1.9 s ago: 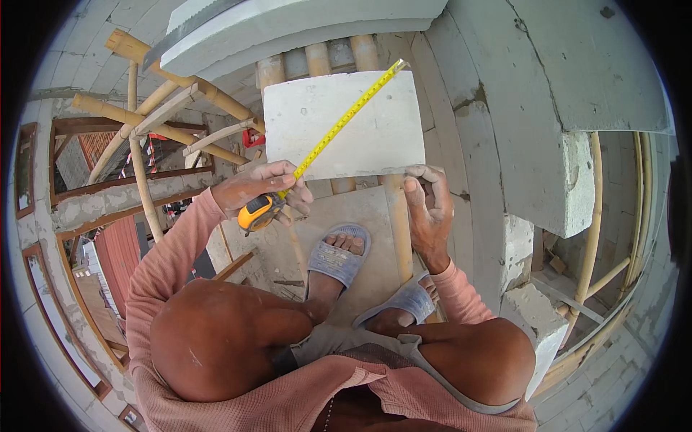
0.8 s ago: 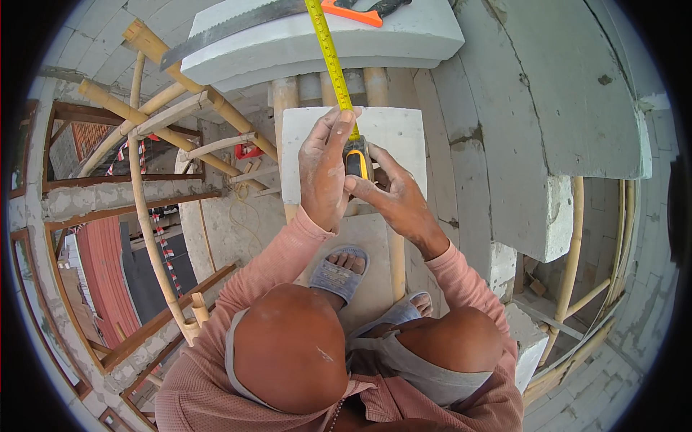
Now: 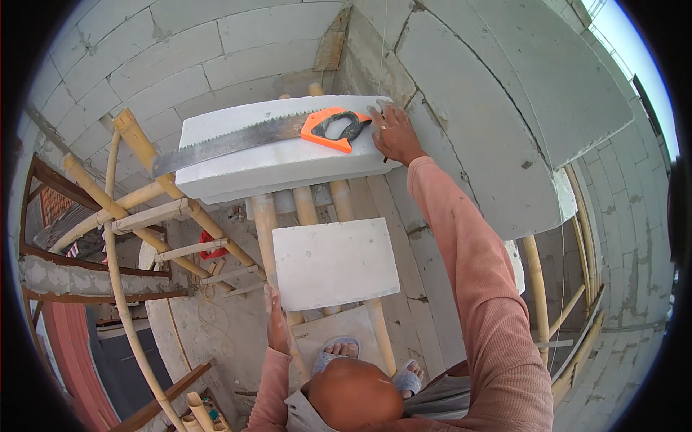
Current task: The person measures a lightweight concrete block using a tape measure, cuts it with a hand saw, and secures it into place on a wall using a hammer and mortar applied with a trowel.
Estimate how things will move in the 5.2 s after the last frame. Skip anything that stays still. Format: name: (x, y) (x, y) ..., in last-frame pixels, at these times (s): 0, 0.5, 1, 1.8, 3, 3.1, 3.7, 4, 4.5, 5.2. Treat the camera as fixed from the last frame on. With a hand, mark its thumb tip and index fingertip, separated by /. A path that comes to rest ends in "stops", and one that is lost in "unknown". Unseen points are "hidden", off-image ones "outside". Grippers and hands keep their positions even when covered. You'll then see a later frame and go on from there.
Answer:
yellow and black tape measure: (382, 114) (396, 120) hidden hidden hidden hidden hidden hidden hidden hidden
hand saw with orange handle: (276, 131) (269, 137) (339, 206) (397, 327) (376, 313) (374, 309) (381, 348) (374, 313) (380, 336) (376, 309)
left hand: (272, 297)/(266, 284) (269, 299)/(260, 283) (298, 237)/(277, 216) (339, 238)/(323, 218) (332, 221)/(314, 217) (331, 221)/(313, 217) (333, 220)/(312, 214) (331, 221)/(310, 214) (332, 222)/(315, 217) (331, 221)/(316, 218)
right hand: (376, 133)/(372, 107) (352, 148)/(342, 134) (376, 269)/(380, 251) (408, 390)/(416, 397) (391, 388)/(394, 392) (387, 380)/(390, 385) (397, 411)/(397, 409) (384, 375)/(386, 376) (395, 397)/(398, 397) (385, 367)/(389, 371)

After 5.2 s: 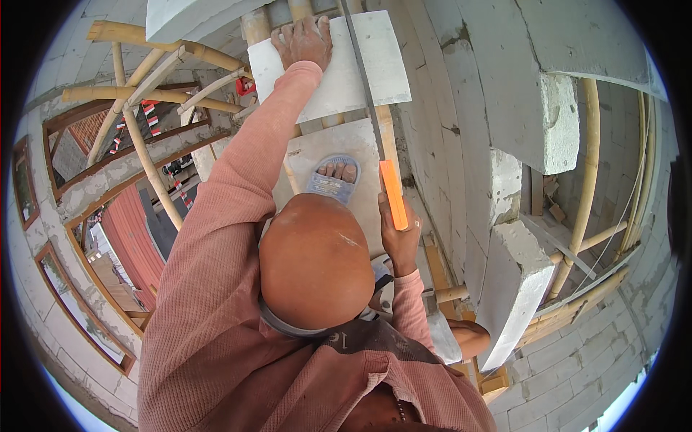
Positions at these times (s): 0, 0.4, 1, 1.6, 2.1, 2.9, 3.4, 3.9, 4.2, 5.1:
hand saw with orange handle: (375, 124) (373, 118) (378, 153) (383, 174) (396, 173) (387, 143) (370, 135) (391, 169) (394, 171) (397, 167)
white lightweight concrete block: (331, 68) (329, 66) (327, 64) (327, 63) (329, 69) (312, 43) (312, 46) (314, 46) (309, 50) (307, 50)
left hand: (327, 22)/(312, 22) (326, 19)/(314, 20) (324, 21)/(309, 23) (322, 19)/(309, 20) (327, 5)/(316, 12) (299, 77)/(318, 7) (316, 76)/(313, 7) (327, 20)/(303, 7) (317, 25)/(296, 17) (311, 24)/(297, 18)
right hand: (378, 203)/(384, 209) (378, 203)/(382, 208) (383, 242)/(387, 243) (388, 251)/(389, 250) (394, 268)/(400, 266) (388, 253)/(397, 258) (374, 238)/(385, 246) (400, 270)/(407, 272) (407, 269)/(412, 272) (412, 263)/(413, 261)

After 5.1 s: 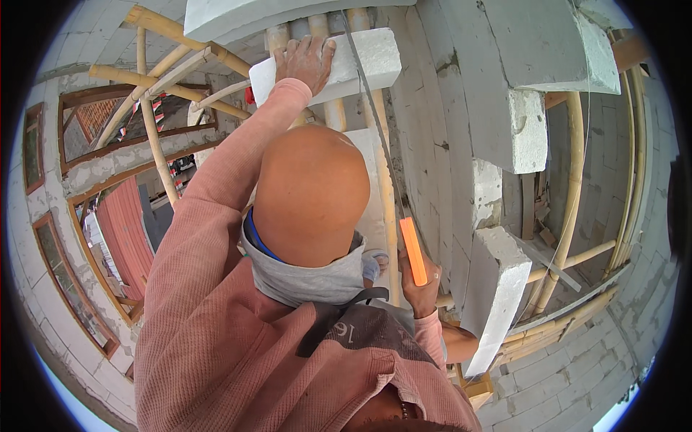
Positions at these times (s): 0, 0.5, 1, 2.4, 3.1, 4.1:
hand saw with orange handle: (390, 167) (380, 134) (375, 119) (438, 214) (408, 215) (380, 162)
white lightweight concrete block: (325, 67) (332, 67) (334, 64) (334, 90) (350, 125) (335, 71)
left hand: (331, 46)/(320, 39) (337, 49)/(326, 40) (337, 45)/(325, 36) (351, 95)/(330, 67) (351, 99)/(338, 75) (335, 93)/(328, 37)
right hand: (400, 250)/(401, 249) (390, 224)/(393, 226) (384, 218)/(388, 218) (412, 306)/(417, 312) (397, 301)/(402, 308) (383, 254)/(389, 259)

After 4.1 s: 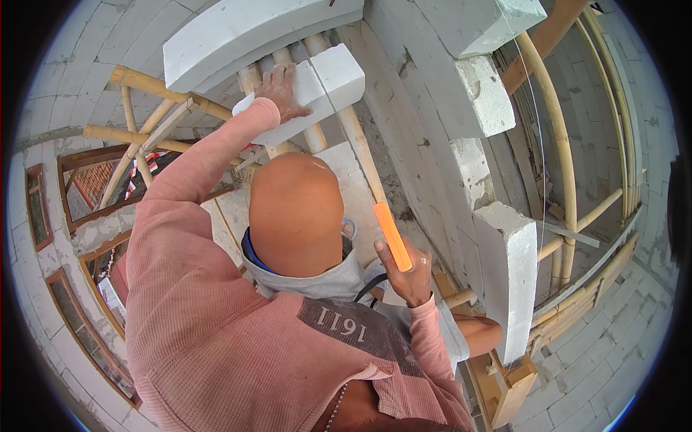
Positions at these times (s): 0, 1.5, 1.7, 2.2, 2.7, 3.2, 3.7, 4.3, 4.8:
hand saw with orange handle: (357, 162) (347, 140) (364, 185) (369, 195) (366, 194) (365, 188) (384, 197) (361, 159) (352, 154)
white lightweight concrete block: (303, 95) (302, 92) (301, 90) (303, 87) (296, 90) (297, 91) (303, 87) (311, 106) (306, 104)
left hand: (307, 114)/(290, 66) (306, 111)/(298, 60) (305, 113)/(297, 61) (302, 105)/(295, 53) (298, 110)/(291, 59) (303, 109)/(294, 57) (295, 103)/(292, 52) (303, 88)/(293, 73) (309, 98)/(288, 81)
right hand: (380, 249)/(388, 253) (368, 220)/(374, 225) (379, 264)/(386, 266) (379, 265)/(381, 261) (380, 271)/(384, 267) (382, 263)/(383, 258) (389, 280)/(394, 278) (376, 241)/(385, 247) (368, 223)/(376, 229)

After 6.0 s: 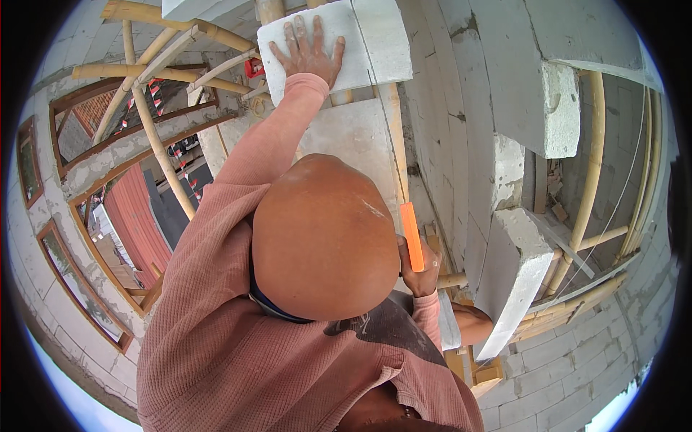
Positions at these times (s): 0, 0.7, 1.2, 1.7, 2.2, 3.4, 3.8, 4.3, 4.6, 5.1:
hand saw with orange handle: (394, 151) (378, 108) (378, 104) (381, 117) (376, 143) (377, 100) (378, 97) (376, 107) (386, 100) (382, 85)
right hand: (399, 239)/(403, 240) (385, 188)/(390, 194) (381, 185)/(384, 191) (379, 203)/(381, 202) (376, 228)/(379, 224) (379, 171)/(382, 173) (379, 167)/(384, 173) (376, 193)/(379, 194) (387, 177)/(391, 178) (387, 156)/(390, 161)

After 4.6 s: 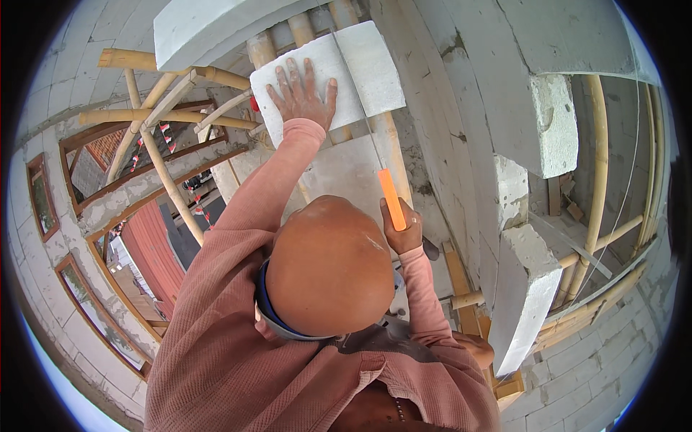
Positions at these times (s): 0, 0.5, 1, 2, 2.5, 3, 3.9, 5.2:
hand saw with orange handle: (372, 135) (364, 122) (350, 28) outside stops
white lightweight concrete block: (328, 80) (322, 79) (305, 87) (359, 80) (308, 81) (307, 87) (292, 92) (258, 118)
claw hammer with yellow handle: hidden hidden hidden (395, 327) (395, 327) (434, 309) (352, 59) (411, 92)
left hand: (331, 84)/(307, 59) (324, 77)/(299, 54) (310, 82)/(291, 62) (361, 84)/(360, 59) (272, 77)/(260, 66) (239, 90)/(250, 88) (234, 107)/(251, 103) (230, 135)/(239, 130)
right hand: (384, 210)/(389, 209) (380, 191)/(385, 194) (378, 145)/(401, 155) (423, 252)/(422, 250) (356, 309)/(352, 317) (420, 312)/(423, 317) (346, 75)/(360, 63) (405, 110)/(417, 119)

